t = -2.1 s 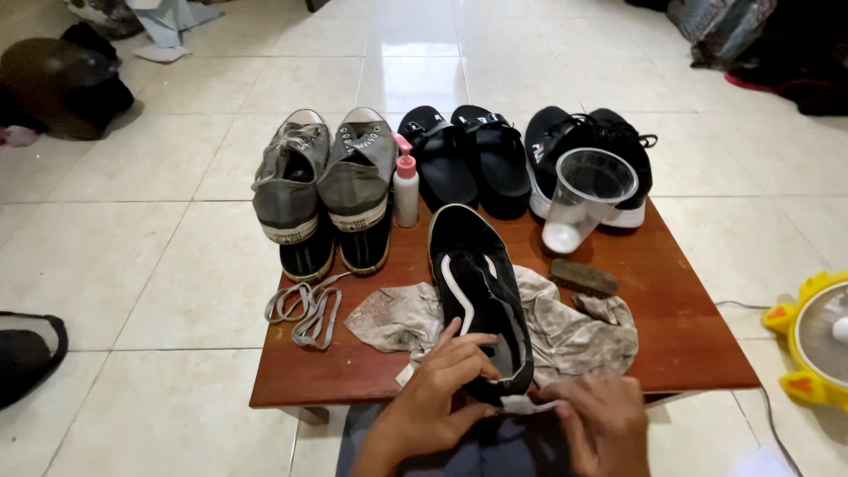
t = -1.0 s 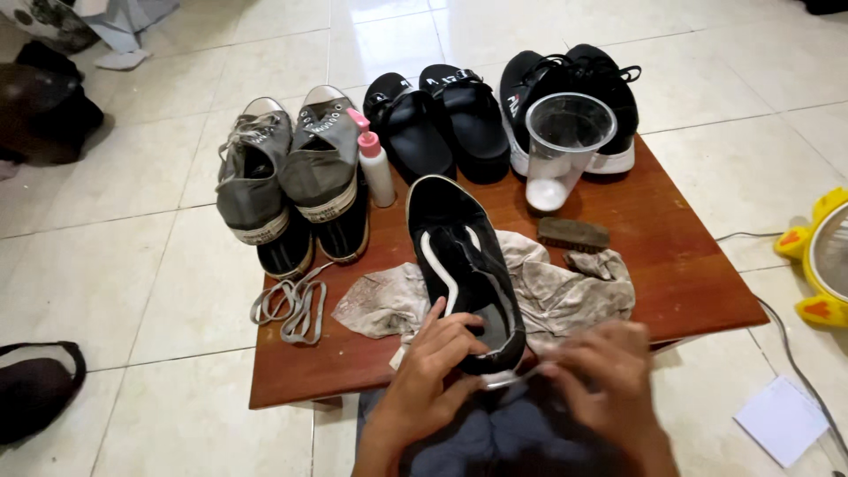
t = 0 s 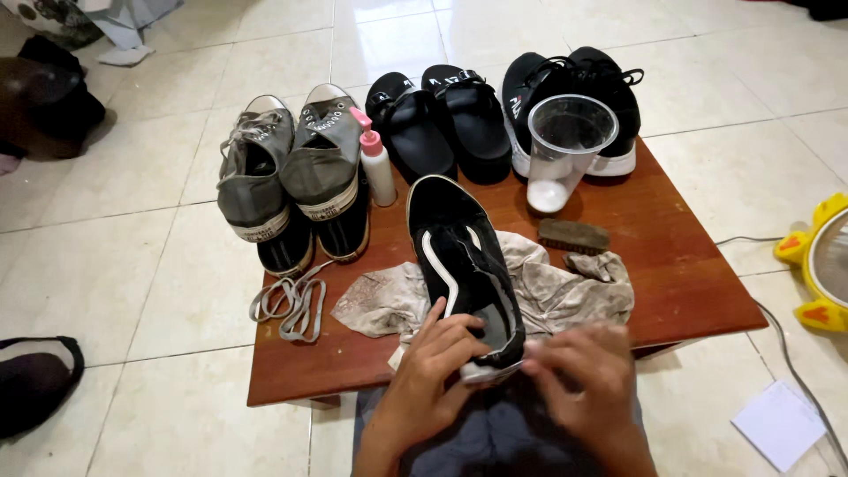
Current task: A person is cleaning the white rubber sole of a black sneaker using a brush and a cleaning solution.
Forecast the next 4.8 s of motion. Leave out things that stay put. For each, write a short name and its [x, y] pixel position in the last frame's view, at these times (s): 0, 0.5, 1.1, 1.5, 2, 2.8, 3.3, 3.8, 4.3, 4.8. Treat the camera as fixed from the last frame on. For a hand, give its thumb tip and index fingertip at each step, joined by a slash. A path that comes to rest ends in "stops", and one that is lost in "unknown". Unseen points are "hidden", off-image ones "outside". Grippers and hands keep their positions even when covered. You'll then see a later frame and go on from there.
black sneaker with white side stripe: [465, 274] [462, 275] [462, 274] [461, 275] [458, 278] [458, 271] [448, 279] stops
clear toothbrush: [519, 366] [560, 334] [539, 346] [560, 319] [543, 363] [521, 371] [542, 328] [506, 338] [512, 321] [507, 343]
left hand: [484, 375]/[489, 360] [487, 378]/[490, 355] [488, 378]/[490, 355] [487, 377]/[493, 354] [481, 379]/[495, 352] [474, 383]/[494, 348] [483, 388]/[461, 352] [484, 367]/[467, 343] [487, 367]/[475, 337] [480, 366]/[461, 359]
right hand: [526, 359]/[531, 353] [565, 333]/[568, 341] [545, 337]/[545, 339] [564, 326]/[565, 338] [548, 353]/[553, 353] [532, 363]/[536, 357] [546, 335]/[546, 338] [516, 334]/[527, 353] [522, 327]/[539, 349] [517, 339]/[524, 352]

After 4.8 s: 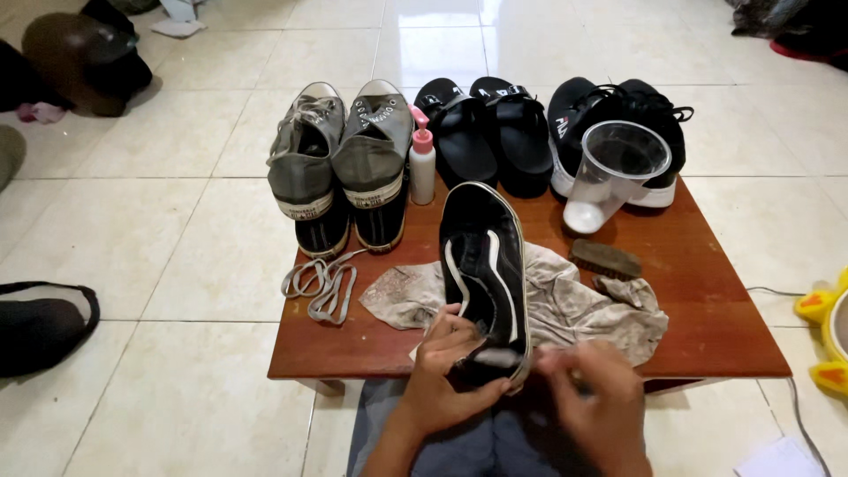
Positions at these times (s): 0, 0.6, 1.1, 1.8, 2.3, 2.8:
black sneaker with white side stripe: [484, 284] [510, 281] [495, 278] stops
clear toothbrush: [534, 359] [570, 355] [508, 364] [504, 353] [531, 330] [522, 366]
left hand: [509, 378]/[490, 368] [507, 382]/[502, 354] [503, 378]/[492, 356] stops
right hand: [545, 356]/[550, 371] [583, 358]/[584, 354] [530, 352]/[540, 375] [514, 349]/[525, 349] [537, 334]/[555, 347] [533, 361]/[541, 362]

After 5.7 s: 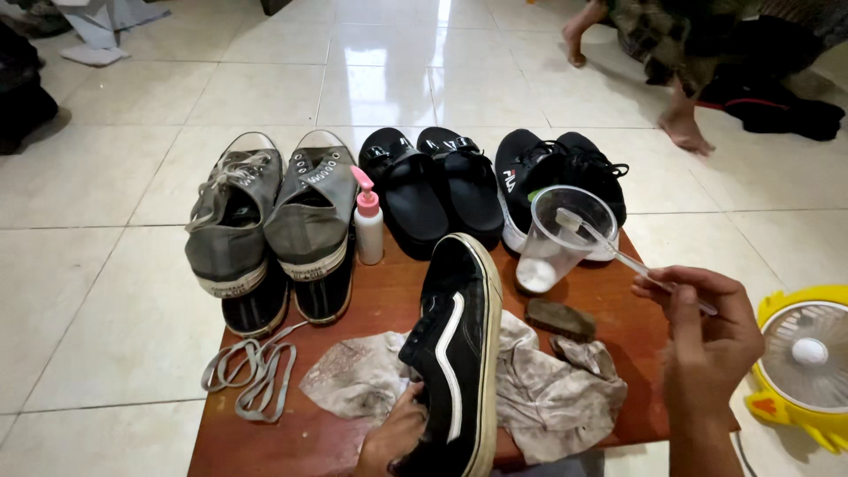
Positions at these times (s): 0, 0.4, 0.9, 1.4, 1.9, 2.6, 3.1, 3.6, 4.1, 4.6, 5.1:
black sneaker with white side stripe: [453, 355] [451, 357] [450, 364] [448, 366] [447, 367] [449, 361] [455, 357] [461, 360] [450, 361] [456, 373] [461, 374]
clear toothbrush: [632, 261] [624, 280] [631, 286] [614, 269] [510, 419] [511, 387] [463, 444] [495, 393] [492, 448] [511, 463] outside
left hand: outside [454, 460]/[453, 426] outside/[452, 450] outside/[448, 452] outside/[448, 458] [466, 470]/[449, 454] [471, 476]/[455, 456] outside/[447, 465] outside/[449, 455] outside/[451, 458] outside/[455, 464]
right hand: [686, 283]/[674, 275] [653, 298]/[670, 283] [644, 304]/[650, 284] [649, 318]/[634, 284] [519, 401]/[528, 398] [523, 371]/[542, 372] [465, 427]/[492, 419] [506, 376]/[528, 374] [497, 427]/[528, 440] [526, 440]/[549, 451] [510, 474]/[534, 473]

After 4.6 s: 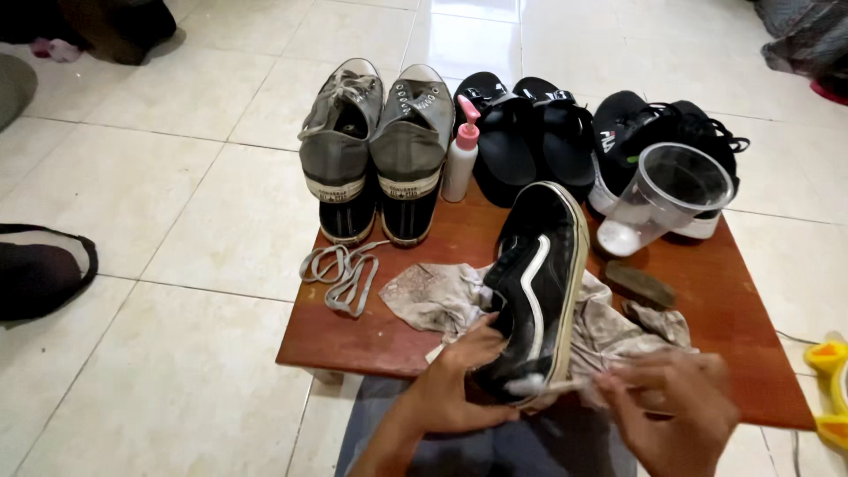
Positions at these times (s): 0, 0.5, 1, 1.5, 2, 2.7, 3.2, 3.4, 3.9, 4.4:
black sneaker with white side stripe: [534, 297] [537, 300] [538, 314] [550, 324] [546, 323] [529, 318] [525, 319] [523, 321] [526, 321] [537, 321]
clear toothbrush: [575, 384] [557, 407] [576, 396] [606, 351] [578, 377] [602, 334] [573, 335] [598, 308] [576, 338] [613, 310]
left hand: [522, 414]/[516, 369] [511, 409]/[518, 377] [516, 443]/[512, 389] [520, 437]/[517, 402] [518, 430]/[517, 395] [508, 401]/[521, 345] [500, 404]/[507, 363] [499, 405]/[508, 366] [500, 406]/[502, 378] [513, 406]/[496, 380]
right hand: [594, 367]/[616, 380] [571, 396]/[596, 398] [599, 389]/[615, 388] [624, 351]/[633, 359] [594, 367]/[614, 387] [607, 340]/[643, 370] [589, 338]/[624, 367] [623, 311]/[644, 340] [596, 336]/[629, 370] [635, 319]/[662, 353]

